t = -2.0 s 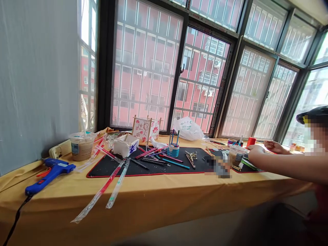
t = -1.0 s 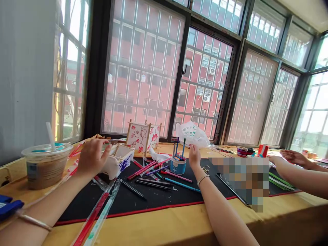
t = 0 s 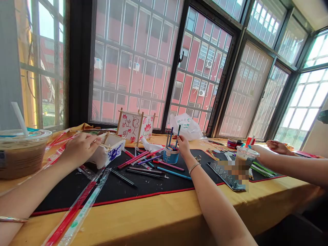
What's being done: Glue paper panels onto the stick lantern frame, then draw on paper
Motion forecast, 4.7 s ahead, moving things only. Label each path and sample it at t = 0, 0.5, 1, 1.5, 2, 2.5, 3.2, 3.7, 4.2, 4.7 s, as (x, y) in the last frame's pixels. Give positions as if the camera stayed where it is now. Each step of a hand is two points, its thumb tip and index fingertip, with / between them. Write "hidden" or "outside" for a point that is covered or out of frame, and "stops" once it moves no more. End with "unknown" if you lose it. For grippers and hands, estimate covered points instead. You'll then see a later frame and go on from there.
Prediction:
blue-barreled green marker: (177, 137) (186, 128) (154, 137) (128, 177) (137, 164) (139, 162) (139, 159) (141, 159) (141, 157) (144, 162)
white folded paper tissue: (100, 157) (95, 159) (97, 160) (101, 159) (103, 154) (90, 165) (125, 187) stops
green marker cap: (179, 128) (193, 119) (151, 131) (115, 181) (127, 162) (129, 161) (129, 160) (133, 159) (134, 158) (135, 163)
left hand: (98, 140)/(99, 139) (101, 146)/(100, 144) (100, 150)/(100, 150) (104, 146)/(104, 148) (103, 146)/(103, 147) (99, 148)/(104, 151) (134, 161)/(133, 153) (134, 159)/(122, 169) (134, 158)/(128, 160) (138, 166)/(127, 167)
right hand: (177, 135)/(174, 137) (186, 127)/(183, 127) (156, 142)/(152, 144) (134, 180)/(136, 178) (137, 171)/(142, 165) (142, 166)/(144, 164) (141, 160)/(143, 162) (142, 160)/(144, 160) (143, 157)/(148, 163) (147, 161)/(152, 168)

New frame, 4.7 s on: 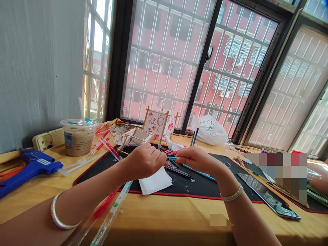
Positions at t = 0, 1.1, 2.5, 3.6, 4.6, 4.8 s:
blue-barreled green marker: (173, 158) (232, 144) (192, 158) (191, 162) (197, 166) (189, 175)
white folded paper tissue: (155, 181) (155, 181) (150, 180) (150, 180) (167, 191) (167, 193)
green marker cap: (167, 158) hidden (152, 162) (153, 162) (160, 162) (161, 163)
left hand: (168, 161)/(157, 161) (161, 158)/(154, 162) (148, 170)/(153, 166) (153, 167)/(155, 167) (163, 175)/(163, 170) (165, 174)/(163, 170)
right hand: (174, 158)/(179, 166) (235, 146)/(228, 145) (169, 172)/(179, 176) (169, 180)/(179, 185) (175, 157)/(174, 154) (168, 168)/(167, 169)

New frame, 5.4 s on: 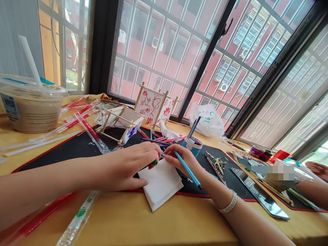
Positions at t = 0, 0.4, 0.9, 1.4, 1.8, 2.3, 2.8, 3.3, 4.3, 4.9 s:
blue-barreled green marker: (187, 168) (189, 163) (187, 160) (186, 161) (186, 162) (186, 161) (188, 181) (192, 179) (197, 189) (178, 190)
white folded paper tissue: (160, 184) (168, 182) (171, 181) (175, 183) (175, 184) (172, 186) (164, 183) (164, 184) (170, 185) (158, 186)
green marker cap: (153, 164) (155, 198) (155, 201) (154, 195) (154, 185) (151, 158) (148, 144) (150, 151) (154, 182) hidden
left hand: (146, 182)/(154, 172) (155, 201)/(150, 207) (152, 198)/(152, 208) (156, 190)/(154, 204) (156, 184)/(154, 192) (160, 168)/(150, 170) (157, 155)/(147, 156) (155, 162)/(149, 162) (157, 190)/(154, 195) unknown
right hand: (165, 158)/(165, 155) (170, 149)/(170, 148) (171, 149)/(170, 148) (172, 150)/(170, 148) (171, 150)/(170, 148) (172, 150)/(170, 149) (171, 183)/(165, 157) (181, 174)/(171, 160) (178, 178)/(172, 177) (166, 187)/(158, 176)

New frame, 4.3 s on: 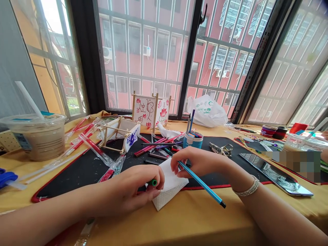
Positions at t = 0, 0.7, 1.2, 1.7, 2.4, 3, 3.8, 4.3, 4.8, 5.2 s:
stick lantern frame with purple and red drawings: (120, 135) (120, 135) (120, 135) (120, 135) (120, 131) (124, 127) (115, 131) (116, 140) (119, 136) (121, 134)
blue-barreled green marker: (200, 182) (181, 187) (168, 185) (171, 191) (174, 192) (176, 193) (175, 192) (177, 190) stops
white folded paper tissue: (169, 183) (159, 186) (158, 189) stops
right hand: (180, 175)/(173, 175) (169, 185)/(160, 176) (159, 185)/(151, 176) (161, 182)/(153, 177) (164, 181)/(155, 178) stops

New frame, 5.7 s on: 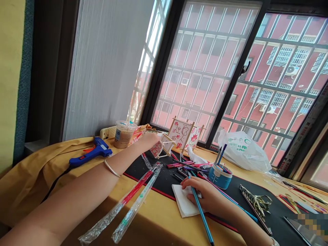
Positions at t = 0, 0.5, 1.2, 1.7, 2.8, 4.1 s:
blue-barreled green marker: (201, 213) (205, 199) (203, 202) (207, 194) (204, 176) (203, 177)
left hand: (157, 141)/(158, 141) (177, 167)/(179, 165) (176, 191)/(179, 185) (178, 180)/(172, 183) (179, 192)/(172, 186) (181, 197)/(173, 187)
right hand: (191, 197)/(182, 191) (194, 180)/(189, 178) (202, 192)/(194, 185) (204, 185)/(202, 180) (183, 177)/(192, 186) (183, 178)/(192, 186)

